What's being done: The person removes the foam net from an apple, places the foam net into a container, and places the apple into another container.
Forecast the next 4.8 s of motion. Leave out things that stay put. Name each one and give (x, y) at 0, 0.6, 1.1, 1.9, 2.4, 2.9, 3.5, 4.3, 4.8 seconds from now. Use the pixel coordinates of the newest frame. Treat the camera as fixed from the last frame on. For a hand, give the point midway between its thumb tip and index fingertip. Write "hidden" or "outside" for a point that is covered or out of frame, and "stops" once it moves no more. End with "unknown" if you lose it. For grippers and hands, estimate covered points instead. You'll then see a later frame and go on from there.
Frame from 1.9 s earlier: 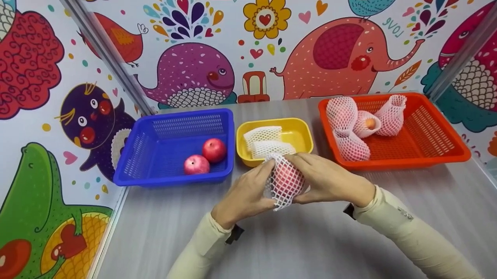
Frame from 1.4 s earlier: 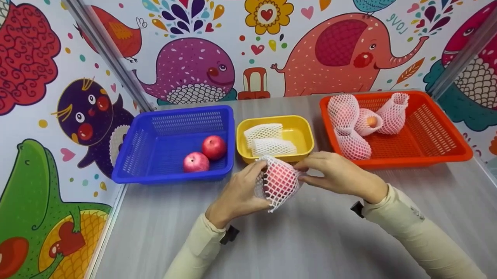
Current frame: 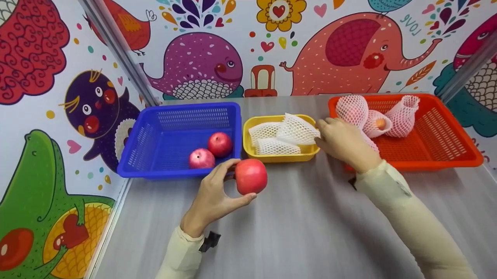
red-yellow apple: (251, 176) (256, 173) (219, 145) (221, 156) stops
red apple: (370, 145) (370, 145) (370, 145) (370, 145) (370, 145) (370, 145) (370, 145) (358, 143) (366, 133)
white foam net: (370, 144) (370, 144) (370, 144) (370, 144) (370, 144) (370, 144) (370, 144) (355, 141) (361, 130)
left hand: (248, 182) (252, 176) (220, 148) (229, 156) (261, 183) (299, 185) (318, 187) (307, 189) (294, 187)
right hand: (317, 140) (319, 177) (314, 186) (319, 188) (320, 187) (338, 183) (362, 160) (356, 148) (365, 138)

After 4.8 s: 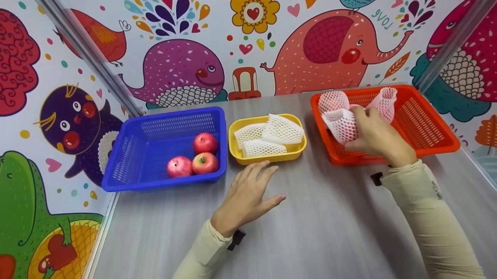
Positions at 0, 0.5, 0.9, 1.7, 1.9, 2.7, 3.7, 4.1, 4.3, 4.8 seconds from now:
red apple: (346, 128) (317, 143) (294, 154) (273, 186) (274, 188) (272, 187) (283, 177) (278, 182) (274, 186) (262, 185)
white foam net: (341, 126) (311, 143) (288, 154) (268, 187) (268, 189) (268, 188) (276, 177) (273, 185) (270, 188) (262, 187)
left hand: (281, 186) (259, 183) (229, 187) (236, 192) (238, 193) (243, 194) (253, 188) (262, 191) (259, 193) (248, 192)
right hand: (346, 133) (317, 145) (295, 156) (275, 189) (275, 190) (275, 189) (282, 181) (276, 185) (274, 188) (284, 186)

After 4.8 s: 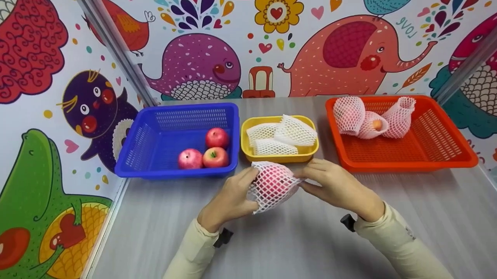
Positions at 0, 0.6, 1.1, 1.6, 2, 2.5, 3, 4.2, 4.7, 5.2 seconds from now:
red apple: (274, 184) (252, 183) (245, 187) (241, 185) (251, 184) (246, 178) (202, 133) (195, 142) stops
white foam net: (273, 185) (293, 146) (275, 133) (273, 133) (277, 143) stops
left hand: (258, 189) (251, 189) (244, 193) (240, 191) (249, 190) (243, 182) (204, 137) (223, 162) (242, 188) (271, 183)
right hand: (296, 186) (318, 148) (292, 129) (293, 140) (311, 168) (312, 184) (309, 191) (311, 197) (310, 200) (328, 193)

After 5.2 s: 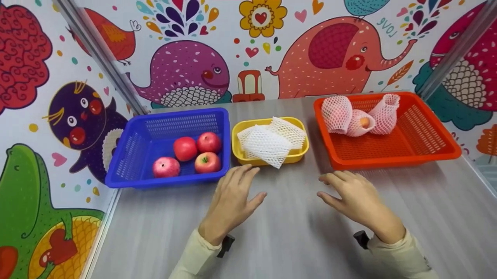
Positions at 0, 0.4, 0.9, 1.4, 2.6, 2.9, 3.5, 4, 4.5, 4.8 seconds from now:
pinkish-red apple: (337, 112) (337, 112) (337, 112) (337, 112) (339, 111) (335, 125) (292, 153) (279, 166) (278, 191) (277, 195)
white foam net: (337, 114) (337, 114) (337, 114) (337, 113) (336, 112) (330, 126) (286, 154) (274, 167) (273, 191) (273, 195)
left hand: (263, 185) (287, 188) (286, 189) (289, 192) (268, 186) (263, 185) (230, 188) (224, 191) (239, 198) (244, 198)
right hand: (320, 191) (340, 193) (352, 164) (344, 122) (341, 114) (335, 130) (292, 157) (279, 171) (279, 193) (279, 196)

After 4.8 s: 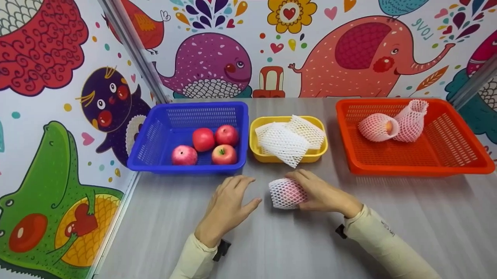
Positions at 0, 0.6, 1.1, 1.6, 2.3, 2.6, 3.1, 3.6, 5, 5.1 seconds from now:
pinkish-red apple: (291, 193) (296, 187) (306, 176) (302, 178) (287, 184) (283, 183) (260, 171) (252, 177) stops
white foam net: (287, 193) (291, 187) (301, 175) (296, 178) (286, 185) (290, 183) (298, 155) (277, 143) (288, 138) (288, 138)
left hand: (258, 193) (258, 191) (261, 183) (282, 185) (280, 191) (277, 187) (256, 178) (248, 182) stops
right hand: (293, 194) (297, 189) (305, 178) (299, 180) (300, 186) (310, 182) (318, 157) (293, 143) (321, 174) (321, 174)

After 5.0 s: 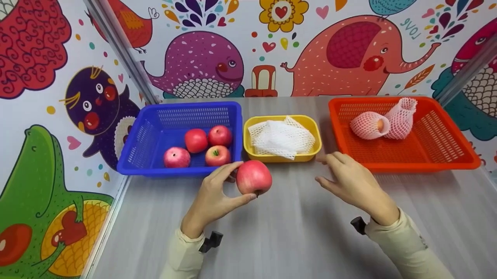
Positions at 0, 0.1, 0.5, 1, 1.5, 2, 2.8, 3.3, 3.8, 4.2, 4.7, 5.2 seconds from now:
pinkish-red apple: (254, 178) (251, 176) (215, 150) (196, 148) (195, 155) stops
apple in foam net: (370, 126) (370, 126) (370, 126) (370, 126) (370, 126) (370, 126) (370, 126) (370, 126) (369, 125) (368, 124) (366, 123) (361, 119)
left hand: (249, 183) (246, 180) (213, 154) (193, 150) (197, 155) (254, 179) (305, 183) (314, 183) (312, 185) (315, 184) (316, 182) (307, 175)
right hand: (317, 174) (317, 174) (313, 182) (313, 188) (315, 189) (320, 188) (351, 191) (367, 172) (371, 120) (363, 129) (364, 126) (362, 124)

